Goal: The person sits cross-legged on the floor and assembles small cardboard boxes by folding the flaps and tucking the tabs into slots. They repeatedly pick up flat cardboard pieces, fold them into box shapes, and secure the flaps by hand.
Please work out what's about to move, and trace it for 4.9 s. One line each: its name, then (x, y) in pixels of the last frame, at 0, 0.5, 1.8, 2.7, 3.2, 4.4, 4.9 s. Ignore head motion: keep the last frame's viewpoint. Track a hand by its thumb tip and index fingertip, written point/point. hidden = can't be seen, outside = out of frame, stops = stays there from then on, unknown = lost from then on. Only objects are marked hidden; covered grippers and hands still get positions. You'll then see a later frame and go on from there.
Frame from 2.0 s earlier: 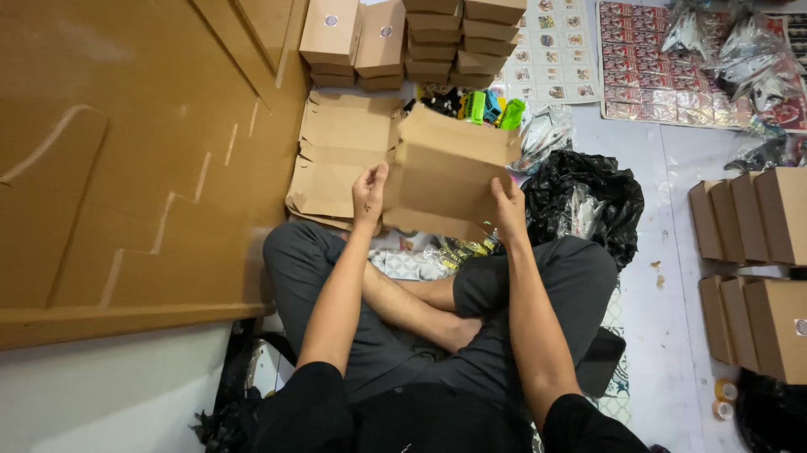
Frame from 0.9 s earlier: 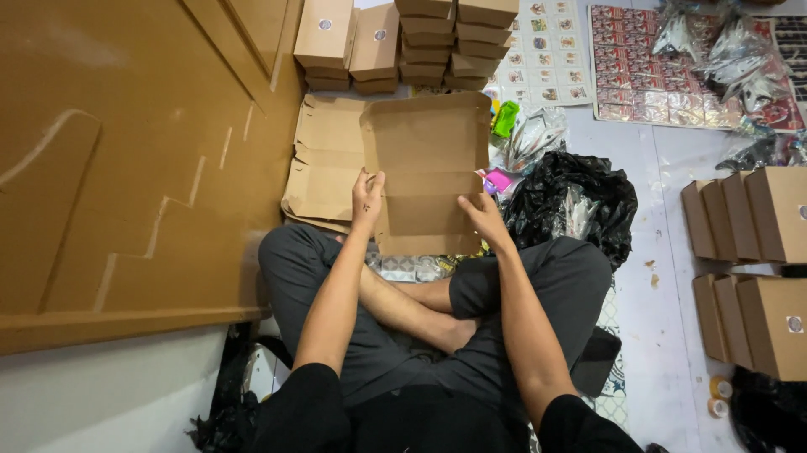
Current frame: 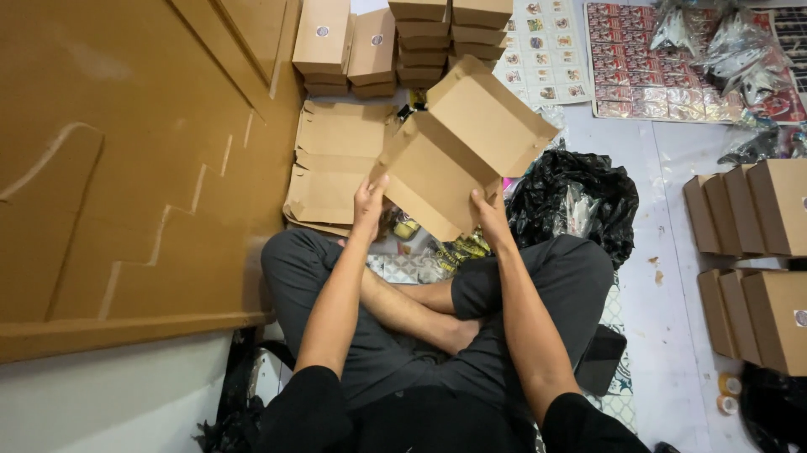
brown foldable cardboard box: (462, 148) (436, 158) (416, 156) (419, 152) (408, 155) (413, 161) (416, 171)
left hand: (391, 175)/(377, 168) (405, 192)/(399, 199) (402, 186)/(387, 172) (424, 196)/(418, 189) (423, 200)/(418, 187) (424, 207)/(415, 196) (384, 178)/(382, 172)
right hand: (473, 191)/(495, 171) (431, 217)/(454, 185) (435, 207)/(458, 179) (429, 210)/(433, 204) (428, 208)/(438, 200) (430, 214)/(444, 198) (440, 206)/(445, 202)

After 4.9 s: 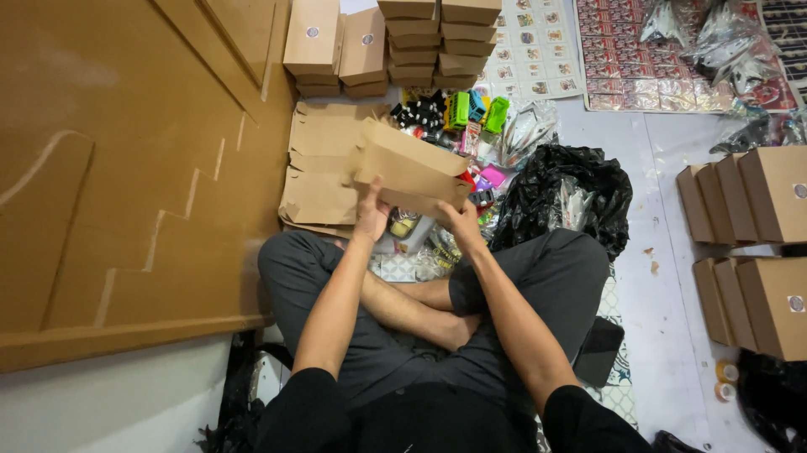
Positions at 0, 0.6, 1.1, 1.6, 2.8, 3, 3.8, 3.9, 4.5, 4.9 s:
brown foldable cardboard box: (411, 169) (443, 154) (448, 170) (462, 156) (471, 159) (472, 159) (459, 167) (455, 167) (447, 168) (442, 199)
left hand: (380, 176)/(377, 170) (393, 182)/(388, 173) (389, 180)/(389, 173) (397, 182)/(393, 165) (414, 200)/(417, 200) (420, 195)/(411, 200) (402, 184)/(399, 170) (404, 189)/(390, 165) (359, 177)/(324, 166) (442, 169)/(437, 140)
right hand: (436, 203)/(442, 199) (493, 175)/(503, 167) (466, 188)/(466, 183) (480, 179)/(480, 181) (478, 183)/(478, 169) (483, 183)/(488, 167) (491, 179)/(491, 172) (493, 180)/(492, 174) (508, 180)/(506, 172) (460, 179)/(462, 174)

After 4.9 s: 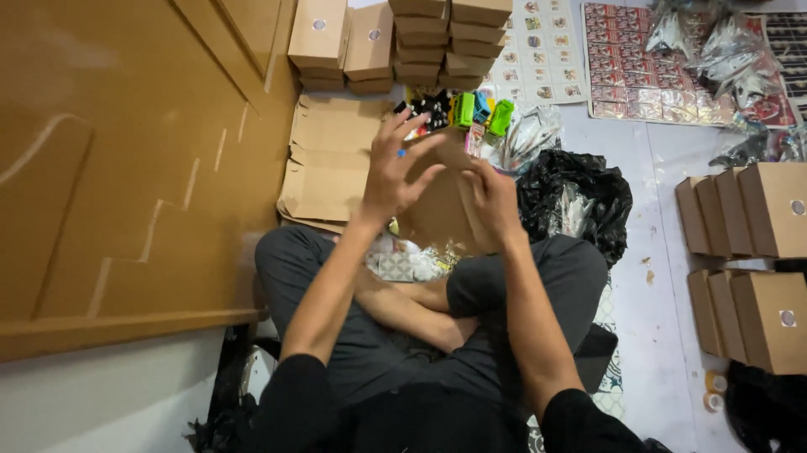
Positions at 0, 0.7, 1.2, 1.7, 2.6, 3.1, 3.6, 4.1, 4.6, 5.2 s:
brown foldable cardboard box: (444, 195) (447, 188) (440, 210) (431, 229) (430, 233) (443, 221) (437, 223) (430, 215) (444, 199) (434, 214)
left hand: (446, 165)/(443, 135) (444, 171)/(442, 151) (433, 167)/(434, 167) (451, 175)/(448, 181) (453, 185)/(447, 187) (407, 174)/(379, 187) (429, 195)/(420, 191) (412, 168)/(400, 166) (448, 214)/(455, 181) (421, 199)/(410, 159)
right hand: (463, 175)/(465, 171) (485, 164)/(482, 167) (488, 171)/(499, 142) (468, 179)/(469, 180) (465, 191)/(471, 191) (496, 181)/(498, 184) (475, 182)/(477, 183) (482, 193)/(473, 204) (515, 179)/(491, 172) (481, 204)/(483, 183)

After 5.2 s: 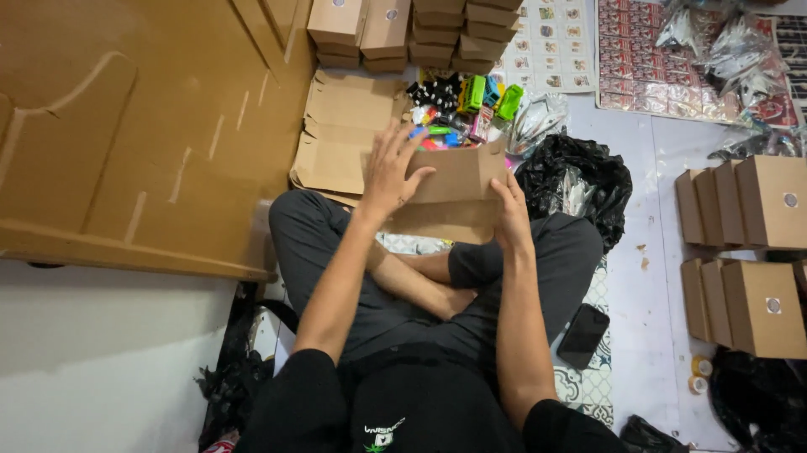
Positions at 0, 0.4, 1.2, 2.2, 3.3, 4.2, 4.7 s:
brown foldable cardboard box: (448, 189) (435, 199) (441, 217) (453, 225) (459, 200) (444, 179) (437, 169)
left hand: (437, 170)/(429, 130) (452, 167)/(443, 167) (470, 155)/(480, 135) (461, 178)/(454, 189) (443, 162)/(443, 163) (440, 187)/(418, 171) (437, 179)/(422, 169)
right hand: (495, 182)/(498, 162) (474, 183)/(499, 149) (467, 180)/(464, 173) (462, 179)/(470, 189) (517, 161)/(536, 143) (469, 198)/(475, 180) (445, 194)/(466, 177)

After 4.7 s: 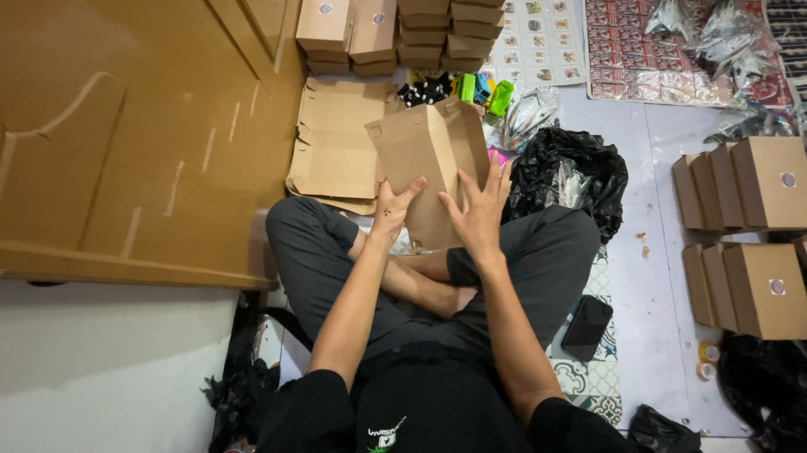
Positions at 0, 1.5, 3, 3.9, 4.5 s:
brown foldable cardboard box: (429, 170) (421, 185) (444, 246) (442, 192) (458, 184)
left hand: (429, 180)/(414, 170) (429, 185)/(378, 144) (432, 175)/(434, 160) (410, 147)/(406, 147) (407, 145)/(399, 136)
right hand: (438, 194)/(457, 176) (447, 191)/(454, 183) (472, 203)/(471, 187) (498, 176)/(512, 154) (554, 187)/(493, 176)

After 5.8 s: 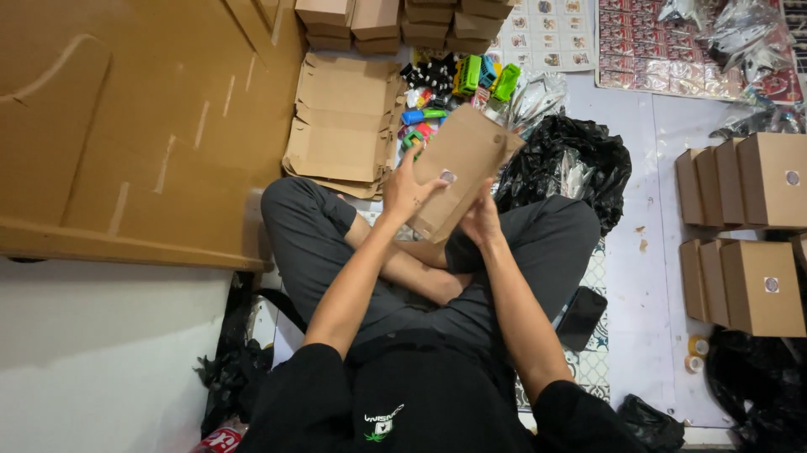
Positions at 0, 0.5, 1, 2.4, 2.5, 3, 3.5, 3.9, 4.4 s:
brown foldable cardboard box: (459, 170) (445, 186) (429, 202) (445, 167) (441, 170) (434, 169) (415, 166) (426, 169) (445, 173)
left hand: (450, 185)/(422, 144) (436, 177)/(425, 175) (410, 138)/(409, 146) (436, 179)/(418, 173) (428, 176)/(402, 150) (438, 177)/(397, 151) (395, 170)/(378, 169) (389, 146)/(366, 160) (350, 153)/(386, 153)
right hand: (495, 176)/(461, 173) (456, 183)/(460, 186) (441, 191)/(447, 199) (456, 182)/(485, 158) (465, 177)/(483, 157) (454, 183)/(474, 155) (447, 188)/(458, 166) (468, 184)/(466, 175) (486, 163)/(487, 167)

